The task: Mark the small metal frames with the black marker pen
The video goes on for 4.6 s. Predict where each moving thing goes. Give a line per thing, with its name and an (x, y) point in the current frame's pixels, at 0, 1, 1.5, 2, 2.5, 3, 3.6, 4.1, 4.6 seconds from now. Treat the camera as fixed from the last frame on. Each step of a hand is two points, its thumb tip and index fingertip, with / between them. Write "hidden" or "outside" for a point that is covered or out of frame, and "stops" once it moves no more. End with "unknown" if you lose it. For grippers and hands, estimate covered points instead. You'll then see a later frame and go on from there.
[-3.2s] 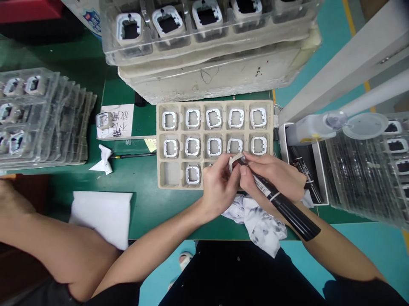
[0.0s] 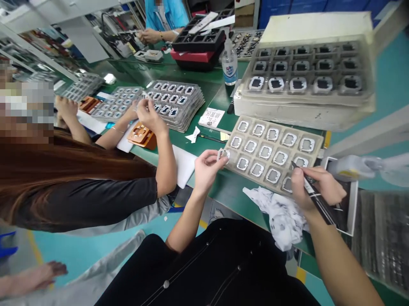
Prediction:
black marker pen: (314, 196) (286, 186) (291, 190) (296, 195) (322, 196) (318, 192) (314, 188) stops
small silver metal frame: (242, 163) (242, 163) (241, 163) (239, 164) (284, 152) (281, 162) (281, 164) stops
right hand: (295, 171)/(300, 171) (288, 175)/(278, 172) unknown

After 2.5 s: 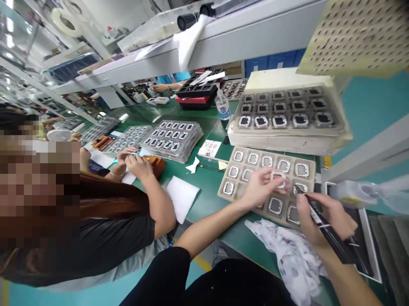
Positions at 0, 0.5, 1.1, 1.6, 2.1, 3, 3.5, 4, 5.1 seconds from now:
black marker pen: (325, 228) (320, 224) (314, 219) (313, 219) (311, 217) (310, 220) (317, 223) (313, 226) hidden
small silver metal frame: (279, 179) (278, 189) (279, 190) (279, 191) (279, 191) (279, 191) (279, 188) (279, 187) hidden
left hand: (290, 179)/(281, 176) (290, 188)/(285, 188) (287, 191)/(284, 192) (284, 191)/(283, 193) (283, 192)/(281, 195) (284, 193)/(279, 196) (292, 191)/(281, 191) (290, 190)/(282, 190) (244, 192)/(244, 191)

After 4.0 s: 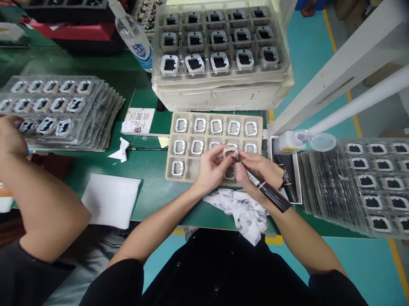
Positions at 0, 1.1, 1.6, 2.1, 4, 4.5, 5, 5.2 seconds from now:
black marker pen: (263, 187) hidden hidden (266, 184) hidden hidden (271, 184) (269, 181)
small silver metal frame: (231, 153) hidden hidden (194, 168) stops
small silver metal frame: hidden (211, 171) (211, 171) (211, 171) (219, 165) (230, 145) (231, 152) (232, 150)
left hand: (241, 154)/(235, 154) (198, 165)/(198, 164) (197, 159)/(197, 157) (192, 171)/(196, 168) (222, 167)/(214, 158) (243, 145)/(237, 140) (240, 147)/(235, 152) (244, 150)/(236, 156)

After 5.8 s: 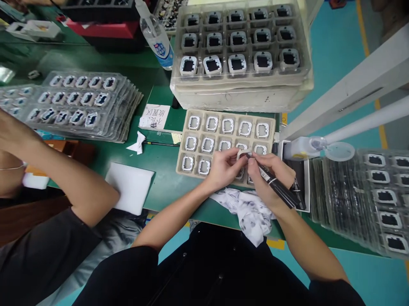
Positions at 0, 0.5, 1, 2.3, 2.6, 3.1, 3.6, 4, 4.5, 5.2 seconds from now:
black marker pen: (275, 184) (272, 182) (270, 184) (283, 187) (286, 190) (282, 189) (283, 194) (279, 195) (283, 195) (276, 187)
small silver metal frame: (243, 156) (244, 156) (242, 157) (241, 158) (242, 163) (221, 169) (225, 173) (228, 178) (232, 186) hidden
small silver metal frame: (240, 174) (240, 174) (240, 174) (240, 174) (240, 174) (240, 174) (240, 174) (243, 173) (242, 152) (245, 157)
left hand: (251, 157)/(245, 164) (249, 156)/(240, 167) (248, 157)/(236, 168) (254, 157)/(248, 160) (255, 158)/(248, 161) (221, 169)/(217, 164) (238, 171)/(234, 169) (237, 172)/(237, 172) (254, 156)/(240, 148) (255, 160)/(249, 168)
right hand: (251, 161)/(253, 161) (250, 160)/(251, 160) (249, 161)/(250, 162) (255, 162)/(257, 163) (261, 165)/(262, 167) (259, 166)/(264, 167) (262, 168)/(264, 169) (263, 172)/(263, 176) (265, 172)/(269, 176) (253, 166)/(254, 167)

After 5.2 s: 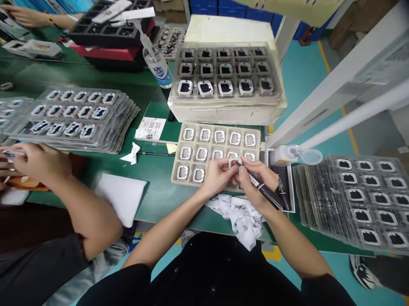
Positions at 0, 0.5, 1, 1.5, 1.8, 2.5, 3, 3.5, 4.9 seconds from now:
black marker pen: (261, 187) (259, 185) (258, 186) (258, 186) (260, 186) (268, 185) (269, 187) (268, 187) (276, 189)
small silver metal frame: (235, 163) (235, 163) (236, 163) (235, 164) (235, 164) (236, 167) (235, 168) (235, 168) (235, 172)
left hand: (243, 165)/(238, 173) (244, 165)/(237, 173) (239, 165)/(233, 176) (239, 165)/(233, 177) (242, 165)/(237, 174) (245, 166)/(241, 174) (245, 168)/(242, 174) (244, 166)/(240, 175) (245, 174)/(241, 178)
right hand: (241, 170)/(242, 170) (241, 168)/(242, 170) (241, 167)/(240, 169) (242, 168)/(240, 170) (241, 168)/(241, 171) (246, 167)/(246, 170) (248, 168)/(251, 173) (246, 169)/(249, 171) (254, 169)/(251, 172)

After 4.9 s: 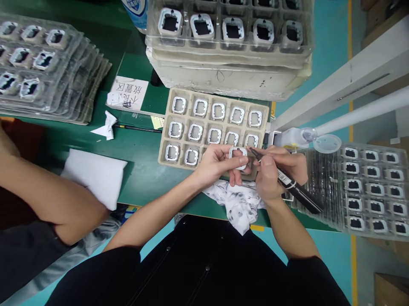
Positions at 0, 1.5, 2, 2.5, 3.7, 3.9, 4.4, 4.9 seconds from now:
black marker pen: (288, 183) (287, 196) (294, 178) (292, 175) (293, 176) (300, 181) (271, 180) (267, 177)
small silver metal frame: (238, 158) (236, 156) (226, 152) (231, 165) hidden hidden hidden hidden
small silver metal frame: hidden (249, 172) (249, 172) (249, 172) (248, 172) (238, 158) (235, 152) (235, 153)
left hand: (252, 162)/(244, 165) (251, 166)/(240, 167) (235, 158)/(229, 145) (234, 163)/(229, 166) (253, 171)/(243, 170) (253, 159)/(237, 155) (250, 154)/(237, 153) (241, 152)/(237, 153)
right hand: (263, 156)/(256, 159) (256, 169)/(261, 173) (274, 149)/(275, 154) (272, 148)/(274, 152) (274, 148)/(273, 152) (282, 150)/(279, 157) (246, 156)/(248, 158) (245, 154)/(245, 157)

